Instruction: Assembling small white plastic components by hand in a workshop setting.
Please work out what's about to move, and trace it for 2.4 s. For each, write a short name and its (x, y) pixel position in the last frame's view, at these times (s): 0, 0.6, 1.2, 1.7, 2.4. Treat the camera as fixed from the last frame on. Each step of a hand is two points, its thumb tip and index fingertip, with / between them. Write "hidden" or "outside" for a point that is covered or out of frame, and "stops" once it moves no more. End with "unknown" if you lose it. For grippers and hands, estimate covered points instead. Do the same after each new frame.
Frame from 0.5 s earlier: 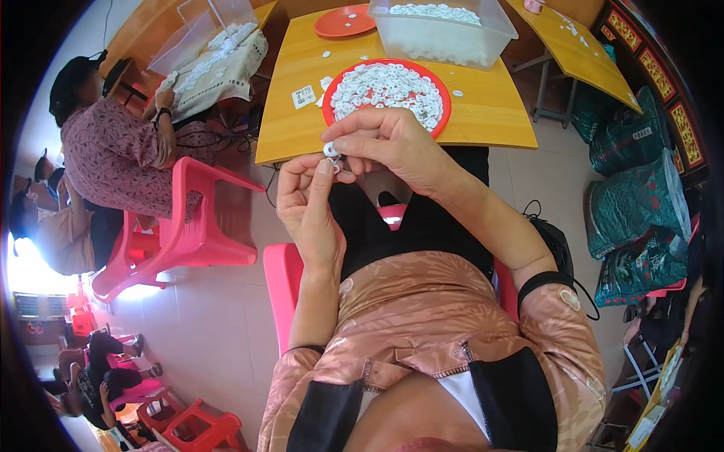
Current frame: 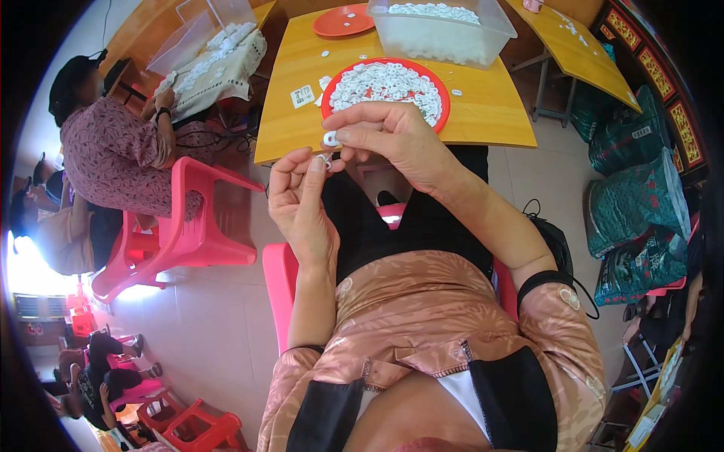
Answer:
small white oval plastic housing: (331, 138) (325, 138) (321, 146) stops
right hand: (344, 147)/(328, 140) (340, 148)/(328, 136) (341, 152)/(331, 142) (334, 161)/(326, 149) (340, 155)/(343, 149)

